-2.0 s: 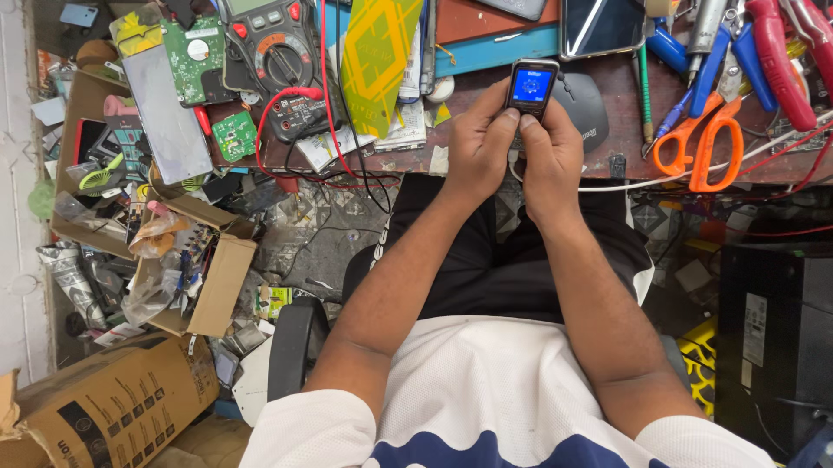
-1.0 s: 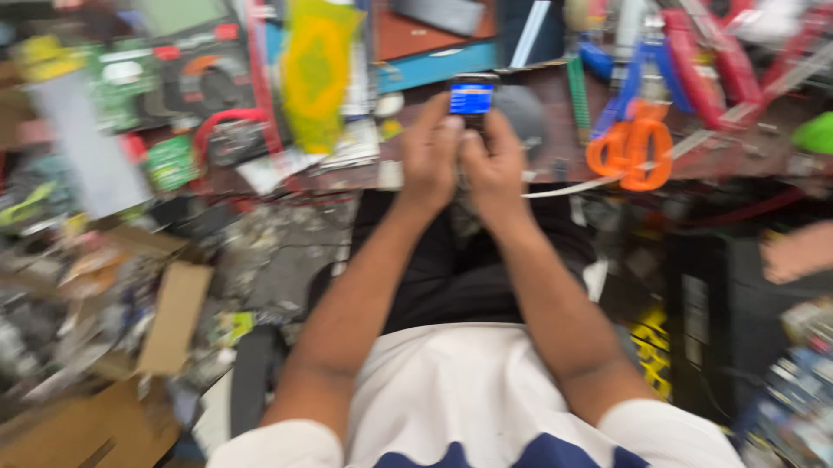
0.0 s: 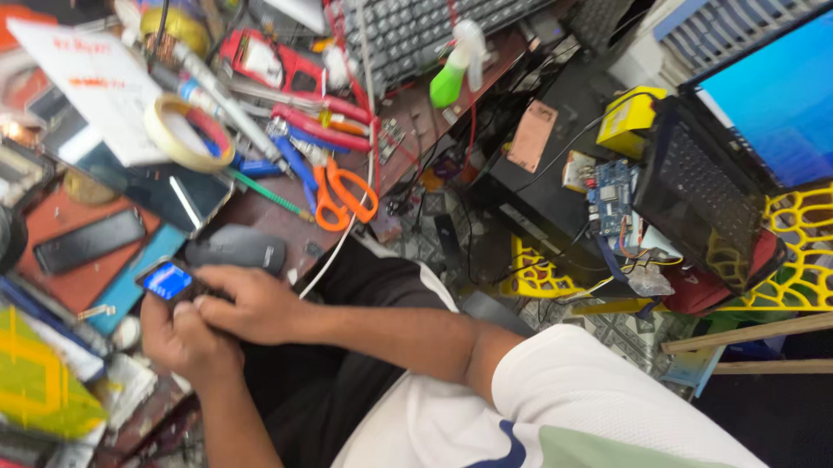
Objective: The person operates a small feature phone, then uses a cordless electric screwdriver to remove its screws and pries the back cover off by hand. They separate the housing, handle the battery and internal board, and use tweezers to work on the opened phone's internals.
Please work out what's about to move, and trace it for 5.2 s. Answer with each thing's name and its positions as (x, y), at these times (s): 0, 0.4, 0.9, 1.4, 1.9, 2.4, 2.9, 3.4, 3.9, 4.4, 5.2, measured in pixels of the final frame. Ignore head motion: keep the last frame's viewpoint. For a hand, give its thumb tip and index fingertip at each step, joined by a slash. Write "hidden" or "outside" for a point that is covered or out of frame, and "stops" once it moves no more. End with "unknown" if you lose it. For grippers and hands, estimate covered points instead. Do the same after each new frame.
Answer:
small black feature phone: (180, 291) (181, 292) (222, 263) (227, 260) (226, 263) (227, 262) (226, 262) (229, 261) (229, 262) (227, 264) (234, 269)
left hand: (184, 305)/(187, 276) (181, 300)/(179, 267) (211, 276)/(198, 246) (223, 279)/(209, 251) (222, 278)/(210, 250) (228, 277)/(216, 252) (228, 277)/(214, 251) (229, 277)/(216, 251) (229, 278)/(215, 251) (226, 280)/(214, 252) (219, 283)/(208, 249)
right hand: (177, 301)/(158, 272) (180, 300)/(167, 272) (235, 272)/(217, 269) (242, 271)/(223, 267) stops

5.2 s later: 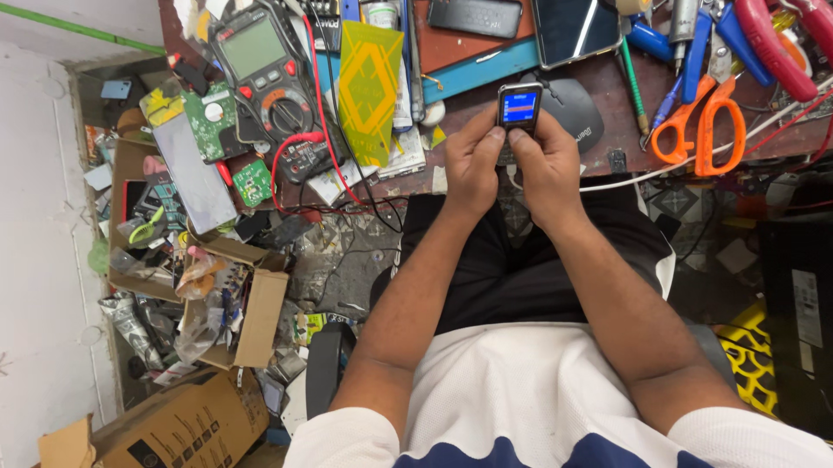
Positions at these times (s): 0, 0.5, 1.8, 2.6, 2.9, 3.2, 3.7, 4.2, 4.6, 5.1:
small black feature phone: (517, 122) (523, 113) (530, 104) stops
left hand: (500, 125)/(515, 88) (508, 127)/(518, 88) (514, 120)/(520, 83) stops
right hand: (516, 134)/(504, 117) (522, 129)/(508, 110) (543, 110)/(517, 110) (539, 117)/(518, 109) (536, 118)/(516, 108) (536, 120)/(518, 108) (538, 120)/(520, 104) (533, 122)/(518, 110) stops

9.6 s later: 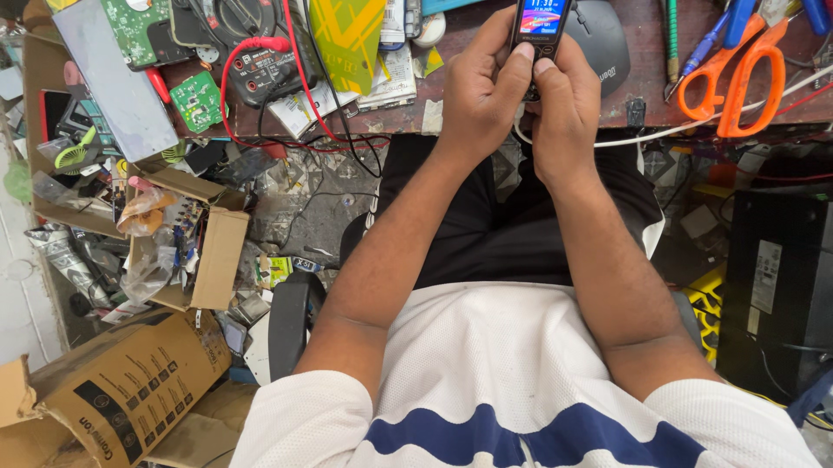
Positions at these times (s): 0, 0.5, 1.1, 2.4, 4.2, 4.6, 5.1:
small black feature phone: (536, 40) (535, 39) (534, 39) (451, 62) (492, 52) (503, 56) (505, 60)
grey cordless electric screwdriver: hidden hidden hidden hidden hidden (743, 75) (721, 77)
white charging cable: (635, 139) (635, 139) (635, 139) (638, 142) (627, 155) stops
left hand: (525, 51)/(534, 8) (526, 47)/(533, 1) (524, 48)/(527, 2) (447, 53)/(479, 19) (512, 51)/(509, 8) (527, 51)/(525, 25) (532, 60)/(532, 35)
right hand: (546, 65)/(524, 36) (546, 63)/(524, 37) (547, 61)/(525, 39) (499, 104)/(519, 51) unknown

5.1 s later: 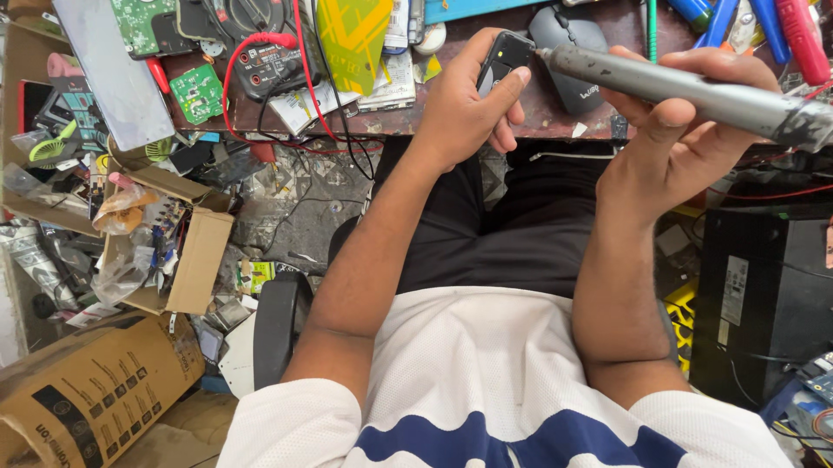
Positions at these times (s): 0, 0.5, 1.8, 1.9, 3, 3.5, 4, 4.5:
small black feature phone: (498, 73) (502, 72) (510, 69) (511, 68) (509, 65) (511, 63) stops
grey cordless electric screwdriver: (696, 96) (650, 117) (676, 84) (678, 86) (646, 94) (656, 97) (645, 101) (654, 99)
left hand: (524, 75)/(524, 52) (525, 75)/(525, 48) (530, 78)/(531, 48) (530, 79)/(532, 48) (526, 60)/(533, 32) (531, 59)/(534, 25) (533, 64)/(526, 15) (537, 64)/(535, 28)
right hand: (669, 119)/(732, 54) (599, 143)/(674, 93) (642, 108)/(801, 73) (648, 107)/(818, 76) (633, 120)/(769, 95) (639, 124)/(793, 103) (623, 130)/(744, 103) (629, 123)/(749, 92)

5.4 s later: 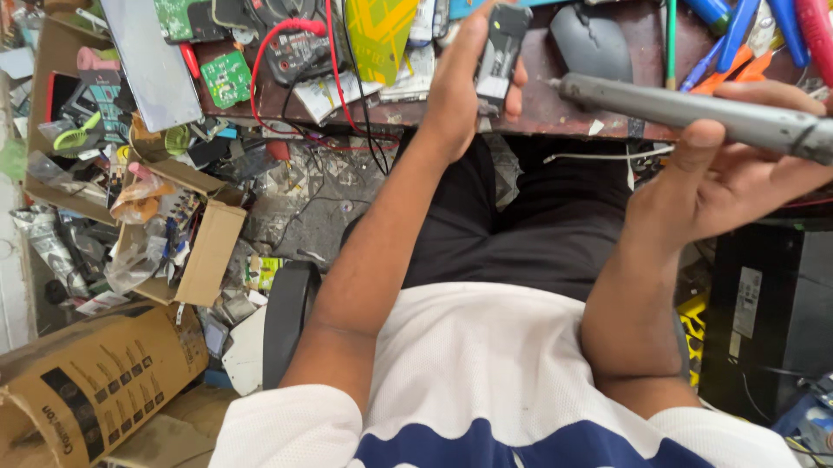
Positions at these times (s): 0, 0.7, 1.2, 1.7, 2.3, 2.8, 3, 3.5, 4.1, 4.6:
small black feature phone: (500, 57) (504, 73) (512, 71) (518, 76) (501, 73) (492, 73) (493, 74) (496, 76) (496, 76) (494, 67)
grey cordless electric screwdriver: (709, 117) (658, 102) (660, 100) (670, 95) (695, 102) (624, 113) (618, 113) (641, 115) (626, 114) (619, 113)
left hand: (477, 23)/(516, 11) (481, 31)/(516, 61) (496, 39)/(522, 70) (509, 47)/(530, 79) (486, 36)/(525, 65) (484, 37)/(509, 65) (485, 42)/(511, 68) (490, 48)/(518, 69) (480, 42)/(512, 77) (460, 41)/(517, 63)
right hand: (694, 126)/(832, 104) (644, 126)/(771, 92) (640, 122)/(765, 83) (659, 114)/(751, 78) (710, 133)/(784, 103) (618, 136)/(731, 113) (608, 138)/(705, 117) (638, 142)/(769, 117) (618, 142)/(715, 120) (613, 144)/(698, 119)

